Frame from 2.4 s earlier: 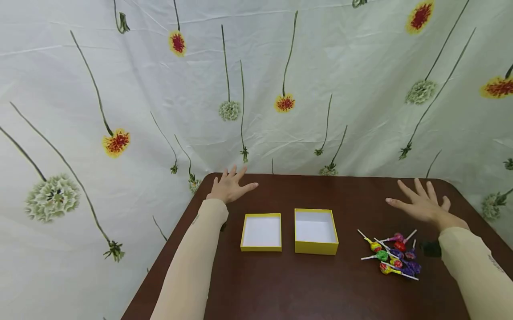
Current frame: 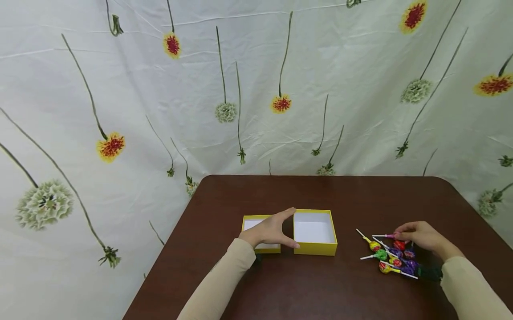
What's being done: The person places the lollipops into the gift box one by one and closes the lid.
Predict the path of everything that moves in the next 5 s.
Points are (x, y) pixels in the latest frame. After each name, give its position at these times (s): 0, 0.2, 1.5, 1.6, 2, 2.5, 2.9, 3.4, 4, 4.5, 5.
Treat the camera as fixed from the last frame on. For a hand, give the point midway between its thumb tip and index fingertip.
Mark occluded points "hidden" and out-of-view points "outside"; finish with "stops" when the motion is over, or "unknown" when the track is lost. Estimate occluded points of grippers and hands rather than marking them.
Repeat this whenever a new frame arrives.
pink lollipop: (395, 236) (395, 235) (396, 226) (397, 223) (396, 220) (387, 214) (372, 209) (356, 207) (339, 214) (324, 217) (314, 223)
right hand: (382, 232) (383, 232) (384, 220) (383, 218) (382, 215) (373, 209) (358, 207) (344, 206) (327, 213) (312, 216) (303, 222)

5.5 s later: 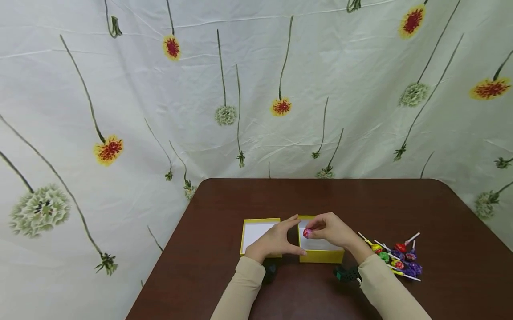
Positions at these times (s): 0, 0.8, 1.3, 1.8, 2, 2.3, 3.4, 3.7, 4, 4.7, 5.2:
pink lollipop: (308, 233) (304, 238) (305, 240) (305, 242) stops
right hand: (297, 233) (292, 237) (291, 239) (292, 241) (292, 242) (292, 242) (322, 214) (347, 222) (356, 231) (363, 240) (361, 242)

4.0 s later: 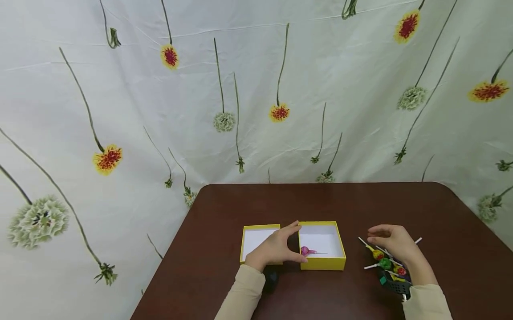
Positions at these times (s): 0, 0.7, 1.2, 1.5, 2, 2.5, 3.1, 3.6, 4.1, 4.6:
yellow lollipop: (376, 253) (376, 253) (376, 253) (375, 252) (375, 251) (371, 248) (372, 239) (373, 232) (375, 228) (374, 226)
right hand: (358, 236) (365, 245) (363, 247) (363, 251) (363, 249) (360, 246) (360, 238) (362, 230) (365, 226) (365, 222)

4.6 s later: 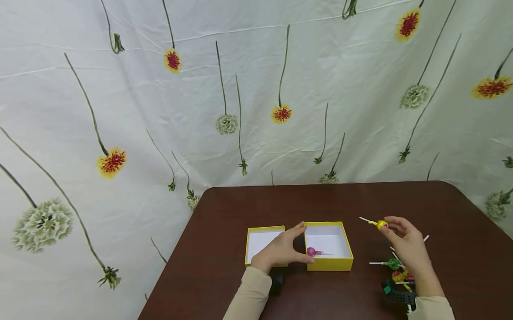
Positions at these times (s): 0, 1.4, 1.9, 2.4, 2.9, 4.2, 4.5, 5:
yellow lollipop: (380, 225) (367, 210) (360, 208) (346, 210) (333, 213) (318, 229) (317, 229) (313, 237)
right hand: (370, 222) (357, 204) (350, 202) (334, 206) (321, 212) (304, 228) (303, 229) (300, 236)

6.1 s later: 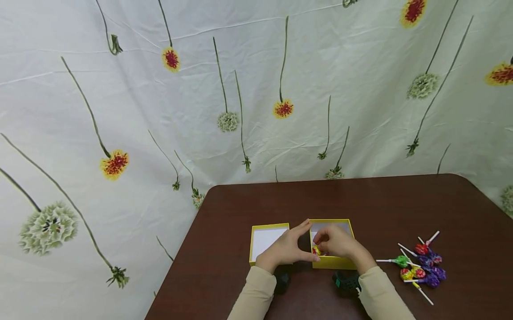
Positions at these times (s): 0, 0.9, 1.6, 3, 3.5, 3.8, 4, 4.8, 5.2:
purple lollipop: (436, 259) (436, 259) hidden hidden (438, 248) (433, 240) (431, 235) (417, 211) (410, 204)
right hand: (305, 246) (330, 218) (383, 220) unknown

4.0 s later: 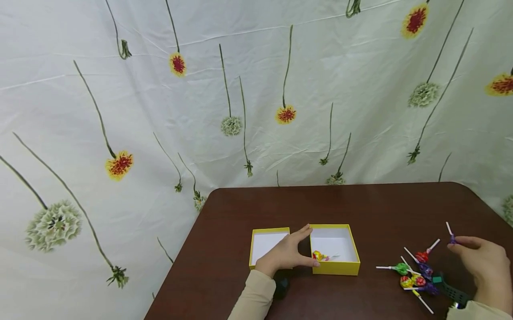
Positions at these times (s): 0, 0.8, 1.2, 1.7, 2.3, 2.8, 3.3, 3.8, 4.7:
purple lollipop: (432, 242) (418, 217) (411, 211) (393, 207) (371, 206) (354, 210) (335, 216) (323, 226) (317, 242)

